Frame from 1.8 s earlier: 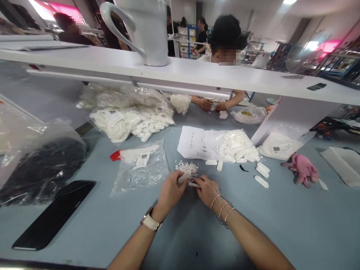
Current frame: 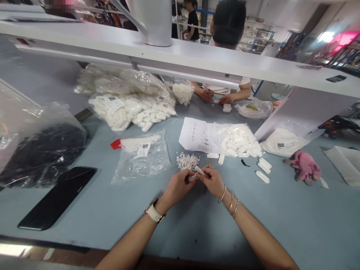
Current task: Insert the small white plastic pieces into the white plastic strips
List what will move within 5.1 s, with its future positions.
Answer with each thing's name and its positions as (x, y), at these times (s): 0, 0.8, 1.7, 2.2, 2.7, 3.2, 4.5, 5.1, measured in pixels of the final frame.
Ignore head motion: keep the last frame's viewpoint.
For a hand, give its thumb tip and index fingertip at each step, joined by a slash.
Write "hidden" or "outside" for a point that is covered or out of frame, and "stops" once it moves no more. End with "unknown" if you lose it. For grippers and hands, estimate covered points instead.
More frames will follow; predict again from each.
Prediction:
white plastic stick tool: (200, 171) (210, 165) (203, 170) (202, 171) (203, 171) (207, 168) (206, 164) (202, 168)
left hand: (195, 179)/(194, 179) (191, 174)/(189, 173) (193, 178)/(193, 177) (194, 177)/(193, 179) (195, 179)/(194, 179) (198, 180)/(196, 180) (191, 174)/(190, 172) (196, 177)/(194, 176)
right hand: (197, 174)/(196, 176) (204, 168)/(203, 168) (200, 173)/(199, 176) (199, 174)/(199, 177) (199, 176)/(199, 177) (197, 178)/(198, 171) (202, 167)/(202, 170) (199, 172)/(199, 175)

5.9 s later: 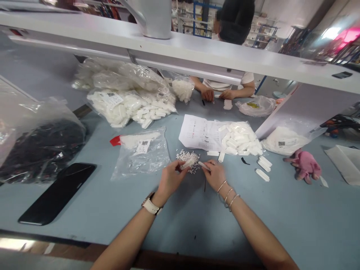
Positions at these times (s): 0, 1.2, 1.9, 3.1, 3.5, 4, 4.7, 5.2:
white plastic strip: (188, 164) (193, 172) (195, 174) (191, 170) (192, 171) (194, 172) (186, 163) (187, 163)
white plastic stick tool: (203, 165) (203, 165) (206, 164) (203, 164) (201, 167) (205, 165) (205, 157) (200, 157)
left hand: (188, 167)/(186, 164) (192, 174)/(192, 174) (196, 176)/(196, 174) (191, 172)/(190, 171) (191, 173)/(191, 172) (194, 174)/(193, 172) (187, 166)/(184, 162) (186, 165)/(184, 162)
right hand: (203, 167)/(200, 165) (199, 171)/(198, 163) (199, 174)/(198, 163) (200, 165)/(198, 167) (199, 168)/(197, 169) (199, 170)/(198, 162) (203, 159)/(202, 158) (199, 157)/(200, 159)

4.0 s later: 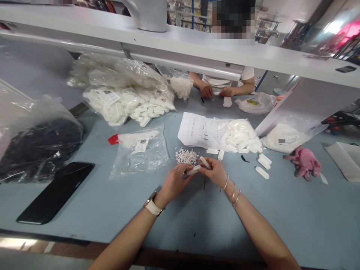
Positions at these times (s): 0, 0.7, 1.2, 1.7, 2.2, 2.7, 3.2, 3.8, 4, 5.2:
white plastic strip: (193, 170) (186, 162) (186, 161) (188, 162) (192, 166) (193, 168) (191, 169) (191, 169) (191, 169) (186, 159)
white plastic stick tool: (205, 163) (205, 155) (199, 155) (201, 161) (206, 159) (204, 159) (197, 165) (197, 166) (197, 165) (200, 167)
left hand: (193, 172)/(193, 170) (186, 164)/(183, 160) (186, 164)/(183, 160) (187, 165)/(185, 162) (190, 168)/(191, 164) (193, 170)/(191, 168) (191, 171)/(191, 170) (192, 171)/(192, 170) (192, 171)/(192, 170) (185, 163)/(181, 163)
right hand: (199, 168)/(197, 161) (203, 157)/(202, 156) (198, 155)/(199, 157) (202, 163)/(202, 163) (204, 160)/(202, 160) (200, 161)/(200, 166) (193, 167)/(191, 168) (192, 167)/(190, 168) (193, 167)/(190, 168) (202, 167)/(197, 166)

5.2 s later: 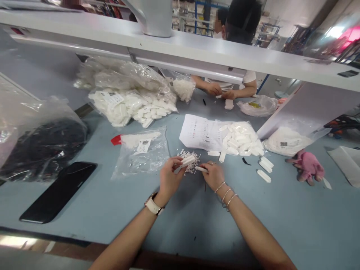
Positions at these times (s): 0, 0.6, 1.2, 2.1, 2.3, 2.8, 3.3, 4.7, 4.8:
white plastic strip: (188, 161) (191, 165) (190, 171) (191, 171) (195, 169) (196, 169) (198, 170) (194, 167) (193, 169)
left hand: (186, 165)/(182, 165) (190, 169)/(188, 166) (190, 173)/(191, 171) (193, 172)/(192, 172) (193, 172)/(192, 172) (196, 173)/(193, 172) (196, 174)/(193, 172) (193, 171)/(191, 169) (194, 171)/(192, 170)
right hand: (203, 170)/(198, 168) (196, 167)/(195, 168) (195, 171)/(193, 172) (194, 169)/(196, 171) (193, 170)/(198, 164) (194, 170)/(193, 171) (194, 172)/(194, 172) (197, 167)/(196, 170) (196, 168)/(195, 170)

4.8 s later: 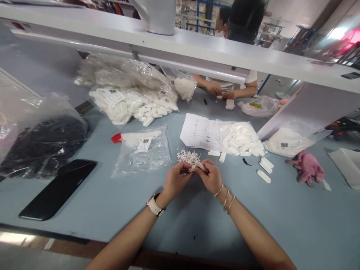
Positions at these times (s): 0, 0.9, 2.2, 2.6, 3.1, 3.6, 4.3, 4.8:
white plastic strip: (193, 168) (193, 171) (189, 162) (193, 165) (193, 167) (196, 167) (189, 160) (188, 161)
white plastic stick tool: (201, 166) (197, 170) (195, 172) (207, 161) (203, 165) (205, 161) (195, 170) (195, 167)
left hand: (194, 171)/(192, 169) (195, 172)/(193, 171) (189, 165)/(185, 163) (193, 169)/(189, 167) (195, 170)/(191, 169) (195, 171)/(191, 170) (188, 164)/(183, 162) (187, 163)/(183, 161)
right hand: (197, 167)/(195, 170) (198, 170)/(193, 169) (198, 175)/(195, 174) (200, 165)/(199, 167) (198, 166)/(197, 168) (197, 168)/(199, 161) (195, 172)/(193, 172) (199, 169)/(196, 167)

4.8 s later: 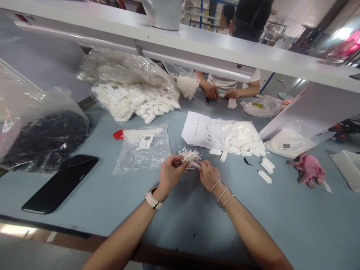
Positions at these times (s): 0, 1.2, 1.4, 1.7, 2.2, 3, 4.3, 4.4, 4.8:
white plastic strip: (189, 159) (195, 164) (196, 164) (196, 165) (190, 160) (192, 161) (193, 165) (195, 165) (197, 166)
white plastic stick tool: (196, 165) (203, 160) (206, 159) (207, 162) (201, 161) (204, 158) (202, 164) (202, 162) (207, 159)
left hand: (189, 162)/(184, 160) (194, 168)/(191, 167) (194, 168)/(191, 167) (195, 168)/(191, 167) (190, 163)/(186, 161) (191, 165)/(187, 162) (194, 168)/(191, 167) stops
right hand: (200, 167)/(196, 166) (199, 163)/(198, 166) (199, 163)/(201, 161) (199, 164)/(200, 160) (198, 164)/(199, 168) (202, 160)/(200, 160) (198, 164)/(198, 166) stops

